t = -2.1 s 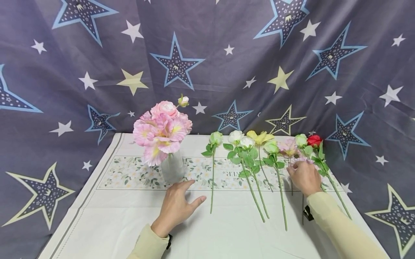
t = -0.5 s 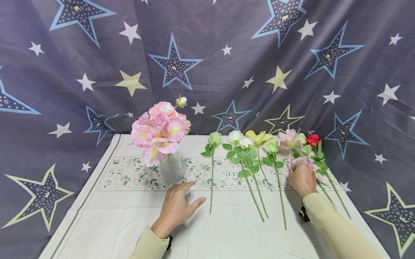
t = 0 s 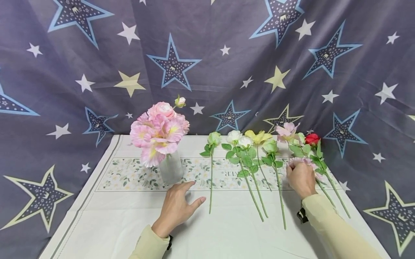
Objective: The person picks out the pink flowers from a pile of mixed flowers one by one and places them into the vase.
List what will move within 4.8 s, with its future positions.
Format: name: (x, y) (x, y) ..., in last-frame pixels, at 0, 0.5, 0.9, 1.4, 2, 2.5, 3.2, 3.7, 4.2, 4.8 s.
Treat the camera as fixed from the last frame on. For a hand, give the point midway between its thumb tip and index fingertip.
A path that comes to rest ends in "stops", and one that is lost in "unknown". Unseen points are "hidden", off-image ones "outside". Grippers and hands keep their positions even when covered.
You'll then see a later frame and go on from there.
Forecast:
pink iris flower with yellow streaks: (287, 133) (282, 132) (275, 132) (269, 135) (258, 139) (250, 140) (239, 145) (228, 152) (222, 156) (220, 157)
right hand: (282, 167) (278, 169) (272, 172) (264, 177) (254, 182) (247, 185) (236, 192) (227, 199) (221, 203) (220, 203)

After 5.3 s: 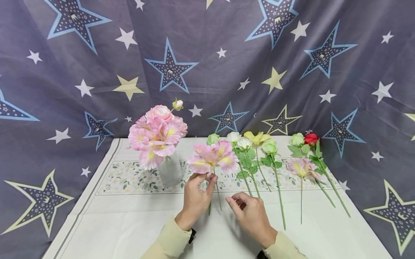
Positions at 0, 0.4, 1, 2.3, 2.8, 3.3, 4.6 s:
pink iris flower with yellow streaks: (213, 158) (207, 158) (191, 155) (160, 138) (162, 137) (164, 136) (161, 141)
left hand: (211, 176) (203, 171) (189, 163) (158, 146) unknown
right hand: (223, 198) (226, 197) (233, 192) stops

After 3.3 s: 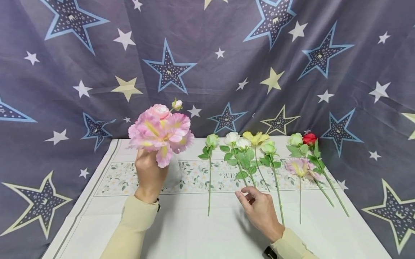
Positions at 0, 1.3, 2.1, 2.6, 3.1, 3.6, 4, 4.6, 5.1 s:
left hand: (159, 146) (163, 157) (185, 171) (194, 178) (197, 182) (200, 186) (201, 189) (203, 190) (205, 190)
right hand: (233, 192) (234, 193) (238, 190) (241, 189) (246, 188) (251, 185) (257, 184) (270, 183) (285, 182)

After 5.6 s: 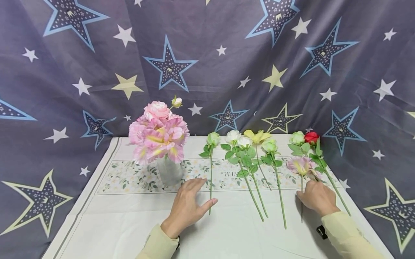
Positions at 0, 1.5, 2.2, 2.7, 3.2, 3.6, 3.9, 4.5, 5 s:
pink iris flower with yellow streaks: (303, 166) (298, 166) (294, 158) (291, 149) (285, 144) (278, 143) (273, 142) (260, 141) (252, 141)
right hand: (298, 194) (300, 199) (297, 196) (290, 189) (282, 185) (276, 185) (270, 184) (259, 184) (252, 186)

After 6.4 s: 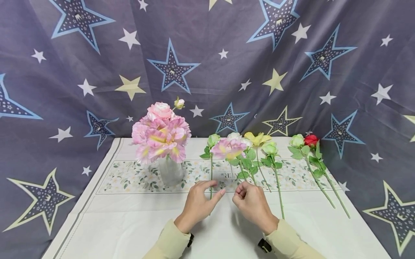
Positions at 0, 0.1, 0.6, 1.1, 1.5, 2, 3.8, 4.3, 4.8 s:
pink iris flower with yellow streaks: (230, 149) (227, 150) (220, 153) (215, 158) (215, 160) (208, 166) hidden hidden (150, 145)
left hand: (217, 185) (218, 185) (221, 184) (218, 183) (216, 182) (203, 176) unknown
right hand: (232, 195) (230, 196) (225, 199) (222, 203) (222, 200) (226, 196) (231, 191) stops

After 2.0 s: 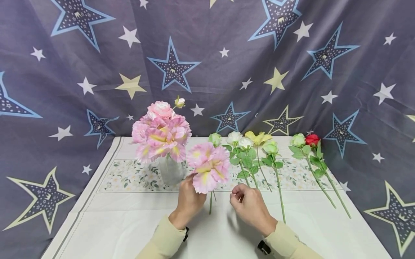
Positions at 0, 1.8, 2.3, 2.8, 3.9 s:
pink iris flower with yellow streaks: (209, 165) hidden hidden (150, 144) hidden

